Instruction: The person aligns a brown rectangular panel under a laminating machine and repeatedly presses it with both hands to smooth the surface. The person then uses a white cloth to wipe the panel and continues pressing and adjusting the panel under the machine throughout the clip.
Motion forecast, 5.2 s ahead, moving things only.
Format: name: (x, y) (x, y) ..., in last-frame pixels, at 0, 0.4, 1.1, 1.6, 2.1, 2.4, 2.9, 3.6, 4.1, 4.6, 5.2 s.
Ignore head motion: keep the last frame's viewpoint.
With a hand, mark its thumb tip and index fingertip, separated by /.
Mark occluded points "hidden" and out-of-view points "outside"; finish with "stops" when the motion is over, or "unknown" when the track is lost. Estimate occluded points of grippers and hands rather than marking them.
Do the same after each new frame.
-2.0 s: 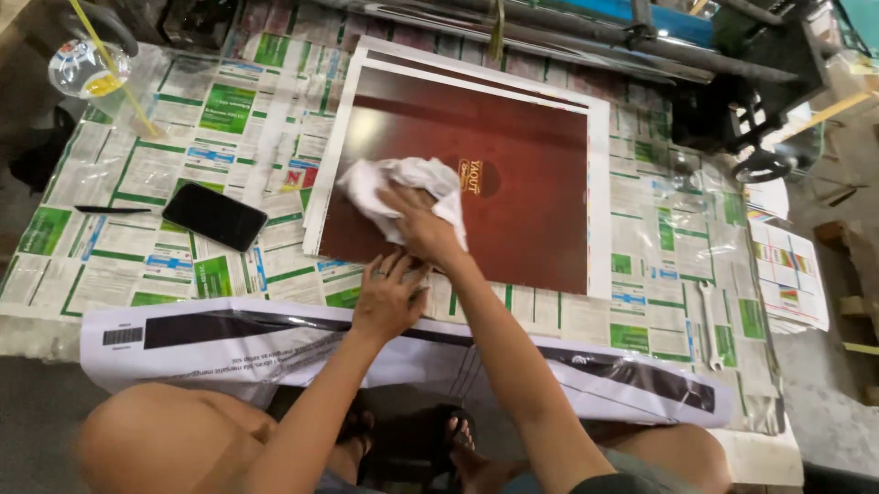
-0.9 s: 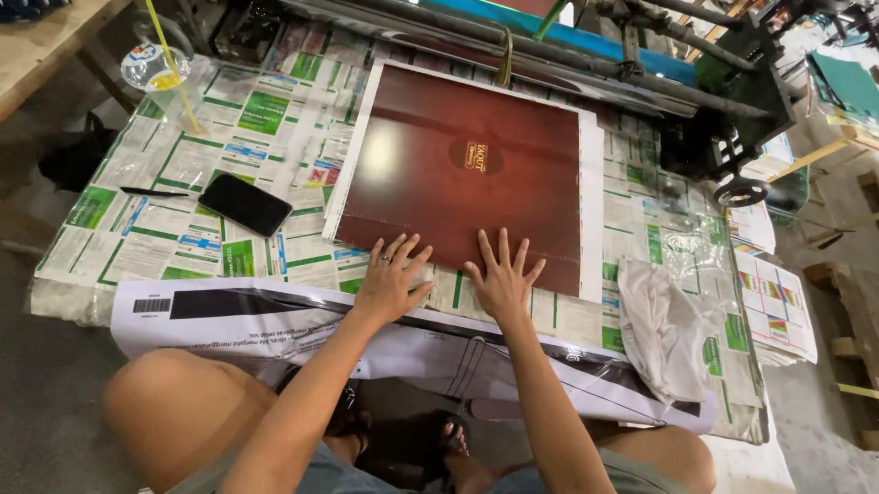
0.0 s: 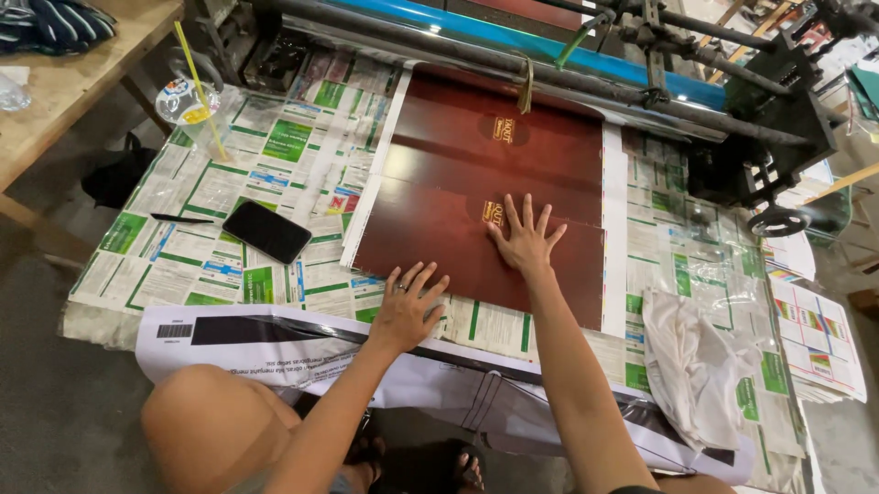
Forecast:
brown printed sheet: (483, 231) (488, 216) (496, 197) (498, 168) (502, 163) (506, 152) (514, 118) stops
brown printed sheet: hidden hidden (479, 285) (479, 285) (479, 285) (479, 285) (502, 223) (501, 200) (500, 172) (500, 166) (503, 144)
left hand: (441, 307)/(445, 278) (440, 308)/(444, 278) (453, 325)/(456, 285) (453, 324)/(455, 285) (451, 321)/(453, 287) (449, 317)/(454, 285) (446, 312)/(455, 279) (452, 320)/(452, 282) stops
right hand: (488, 227)/(509, 196) (481, 313)/(487, 265) (491, 299)/(505, 267) (482, 271)/(503, 238) (482, 261)/(503, 229) (483, 248)/(504, 216) (481, 306)/(495, 255) (486, 299)/(501, 265) (482, 272)/(502, 239) (483, 267)/(502, 236) (486, 244)/(506, 212)

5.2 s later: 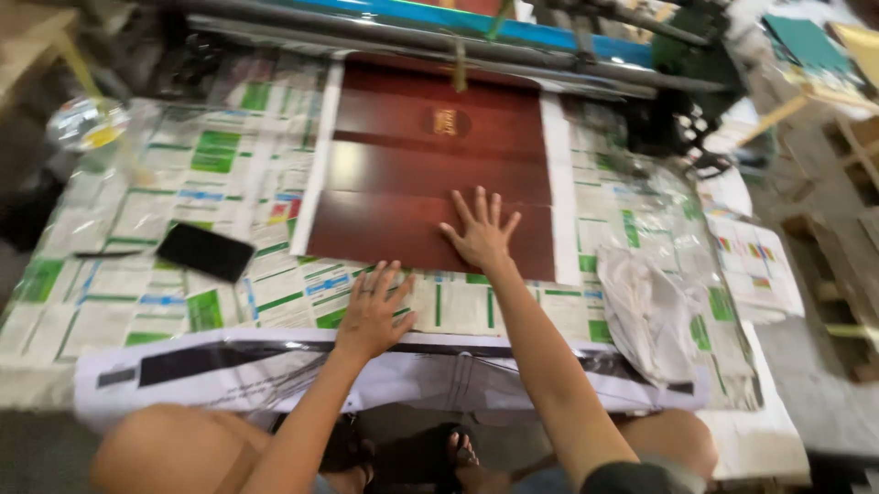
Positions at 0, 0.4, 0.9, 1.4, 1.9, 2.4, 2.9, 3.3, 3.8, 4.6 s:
brown printed sheet: (444, 123) outside outside outside outside outside outside hidden hidden hidden
brown printed sheet: (429, 231) (443, 191) (437, 183) (438, 179) (439, 182) (440, 208) (444, 220) (446, 216) (444, 169) (442, 114)
left hand: (413, 313)/(410, 276) (417, 311)/(413, 276) (354, 280)/(388, 271) (351, 291)/(402, 266) (360, 291)/(407, 268) (396, 285)/(416, 282) (410, 297)/(434, 306) (414, 317)/(412, 311) (414, 313)/(412, 287) (410, 310)/(406, 285)
right hand: (441, 227)/(458, 192) (420, 246)/(445, 207) (430, 205)/(445, 193) (423, 126)/(442, 103) (411, 119)/(436, 100) (415, 143)/(438, 113) (454, 317)/(452, 279) (466, 284)/(456, 264) (445, 282)/(457, 246) (440, 216)/(454, 183)

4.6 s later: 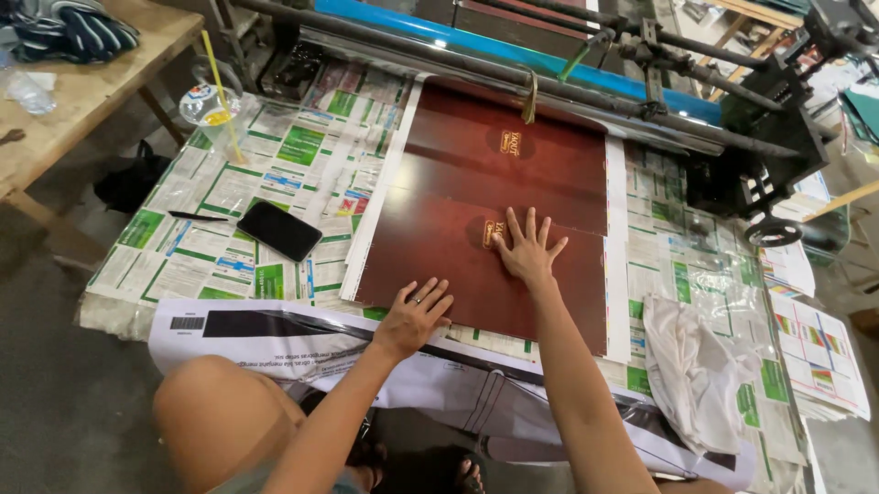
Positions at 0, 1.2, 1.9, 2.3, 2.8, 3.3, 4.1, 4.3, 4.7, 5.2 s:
brown printed sheet: (483, 254) (502, 226) (516, 177) (527, 17) stops
brown printed sheet: hidden (484, 309) (484, 309) (484, 309) (486, 261) (510, 242) (511, 187) (513, 181) (513, 155) (513, 155)
brown printed sheet: hidden hidden hidden hidden hidden (480, 309) (480, 309) (480, 309) (480, 309) (481, 262)
right hand: (490, 238)/(508, 209) (486, 317)/(505, 285) (490, 263)/(508, 234) (491, 247)/(510, 218) (483, 314)/(494, 276) (538, 303)/(524, 276) (488, 274)/(511, 240) (491, 268)/(512, 236) (494, 245)/(516, 215) (490, 331)/(489, 289)

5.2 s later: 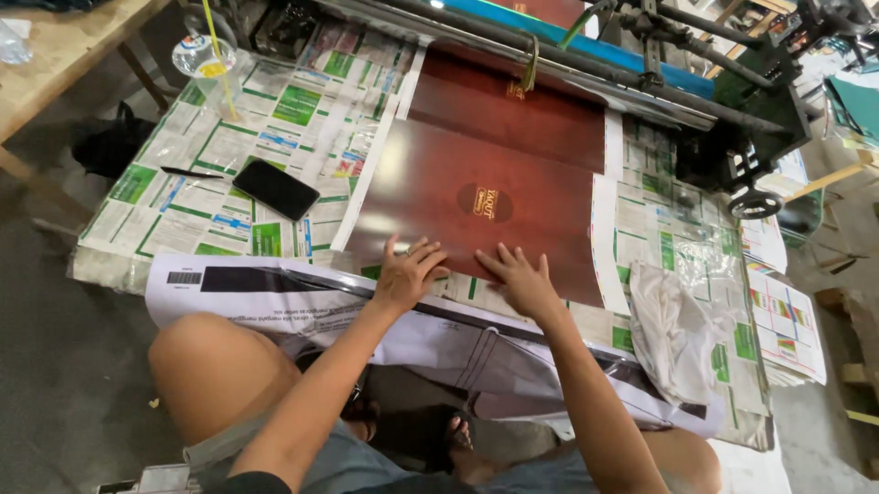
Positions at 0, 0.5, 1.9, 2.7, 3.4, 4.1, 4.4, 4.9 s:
brown printed sheet: (482, 203) (497, 183) (507, 120) outside stops
brown printed sheet: hidden hidden (471, 223) (484, 188) (500, 176) (540, 135) (547, 118) outside
brown printed sheet: hidden hidden hidden (478, 247) (478, 247) (478, 247) (478, 247) (492, 189)
left hand: (443, 266)/(443, 249) (442, 280)/(447, 253) (436, 262)/(447, 248) (445, 272)/(456, 262) (430, 256)/(448, 243) (418, 260)/(440, 246) (424, 265)/(443, 248) (433, 264)/(445, 247)
right hand: (484, 286)/(483, 246) (484, 280)/(497, 245) (487, 216)/(503, 186) (515, 256)/(496, 231) (498, 271)/(510, 246) (477, 224)/(506, 200) (482, 212)/(510, 188) (479, 247)/(495, 219)

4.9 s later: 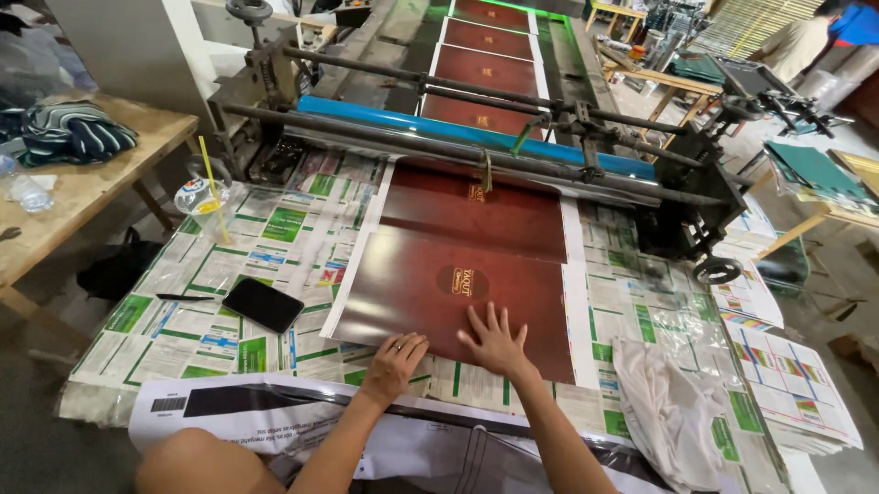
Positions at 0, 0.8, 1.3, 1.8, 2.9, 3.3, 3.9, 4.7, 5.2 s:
brown printed sheet: (460, 283) (452, 268) (467, 244) (461, 220) (465, 104) stops
brown printed sheet: hidden hidden hidden hidden (413, 304) (495, 310) (456, 224) (458, 83) (458, 83)
brown printed sheet: hidden hidden hidden hidden (450, 334) (450, 334) (450, 334) (450, 334) (461, 277)
left hand: (414, 359)/(425, 340) (432, 359)/(432, 335) (428, 356)/(430, 338) (425, 355)/(429, 339) (428, 372)/(429, 339) (426, 366)/(427, 337) (428, 363)/(430, 336) (427, 368)/(429, 342) (421, 350)/(427, 338)
right hand: (459, 337)/(474, 307) (470, 364)/(482, 331) (468, 335)/(487, 308) (467, 313)/(486, 285) (503, 327)/(490, 309) (463, 365)/(473, 330) (465, 317)/(477, 285) (460, 301)/(476, 268) (481, 358)/(475, 324)

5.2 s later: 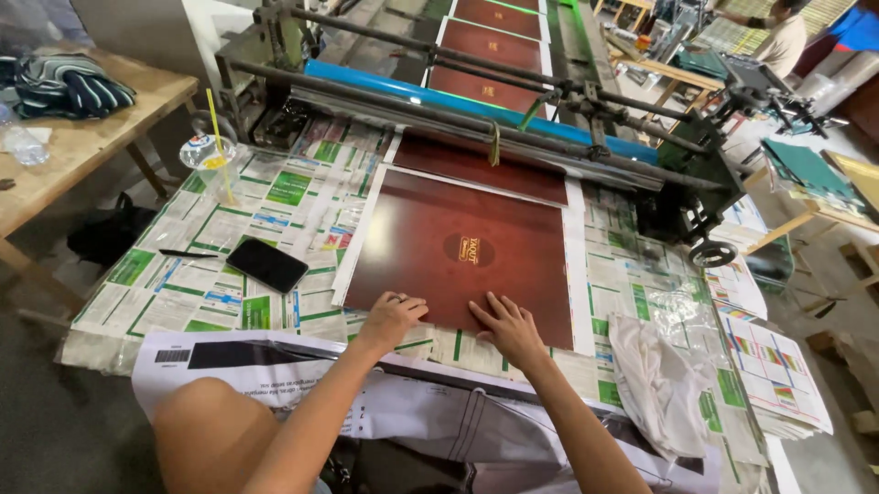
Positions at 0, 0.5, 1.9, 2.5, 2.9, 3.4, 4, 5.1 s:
brown printed sheet: (467, 250) (475, 226) (474, 180) (497, 44) stops
brown printed sheet: hidden (452, 301) (452, 301) (462, 247) (468, 245) (471, 230) (476, 205) (490, 169)
brown printed sheet: hidden hidden hidden hidden (453, 303) (453, 303) (453, 303) (470, 252)
left hand: (419, 323)/(426, 312) (425, 347)/(426, 313) (426, 347)/(428, 313) (421, 344)/(425, 314) (422, 350)/(427, 314) stops
right hand: (477, 333)/(473, 301) (488, 301)/(488, 284) (465, 286)/(481, 259) (454, 322)/(468, 286) (476, 288)/(478, 281) (466, 337)/(478, 305) (468, 300)/(482, 273) (467, 309)/(486, 273)

